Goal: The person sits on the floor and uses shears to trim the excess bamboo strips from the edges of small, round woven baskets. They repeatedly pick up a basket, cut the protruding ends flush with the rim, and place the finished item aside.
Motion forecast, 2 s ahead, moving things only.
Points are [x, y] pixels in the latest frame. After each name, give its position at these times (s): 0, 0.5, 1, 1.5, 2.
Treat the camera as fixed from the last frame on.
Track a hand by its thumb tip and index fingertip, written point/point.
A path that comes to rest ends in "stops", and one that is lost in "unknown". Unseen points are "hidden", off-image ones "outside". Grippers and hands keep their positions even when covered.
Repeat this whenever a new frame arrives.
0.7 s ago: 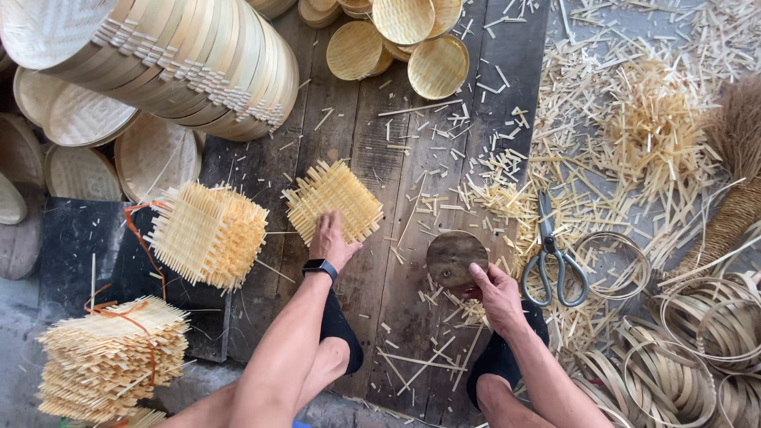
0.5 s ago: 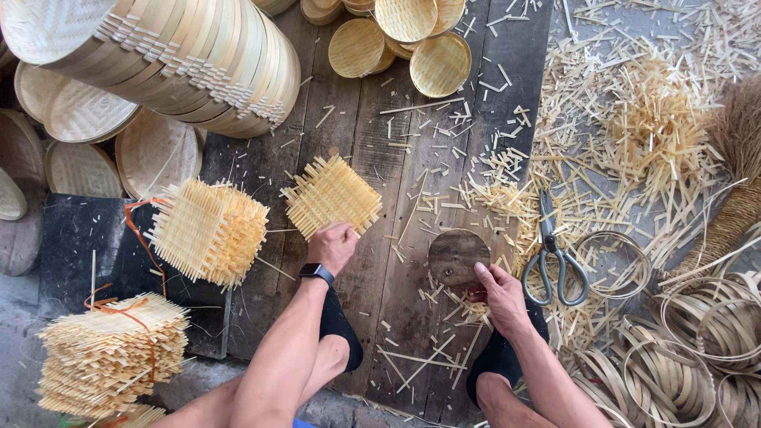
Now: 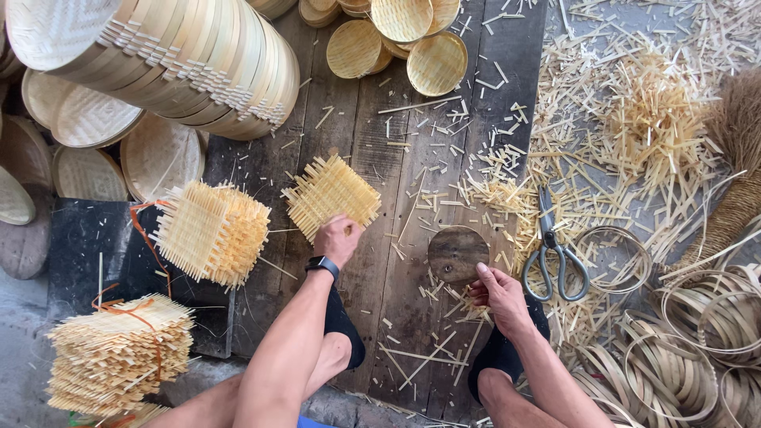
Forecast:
square woven bamboo mat: [332, 197] [458, 254] [453, 258] stops
thin bamboo ring: [611, 258] [611, 258] [611, 258] [611, 258] [633, 261]
left hand: [353, 224]/[353, 224] [457, 300]/[456, 298] [430, 259]/[421, 248] [414, 248]/[394, 230] [412, 237]/[396, 221]
right hand: [483, 266]/[473, 276] [500, 263]/[489, 261] [484, 268]/[488, 264] [612, 286]/[612, 277] [614, 287]/[615, 286]

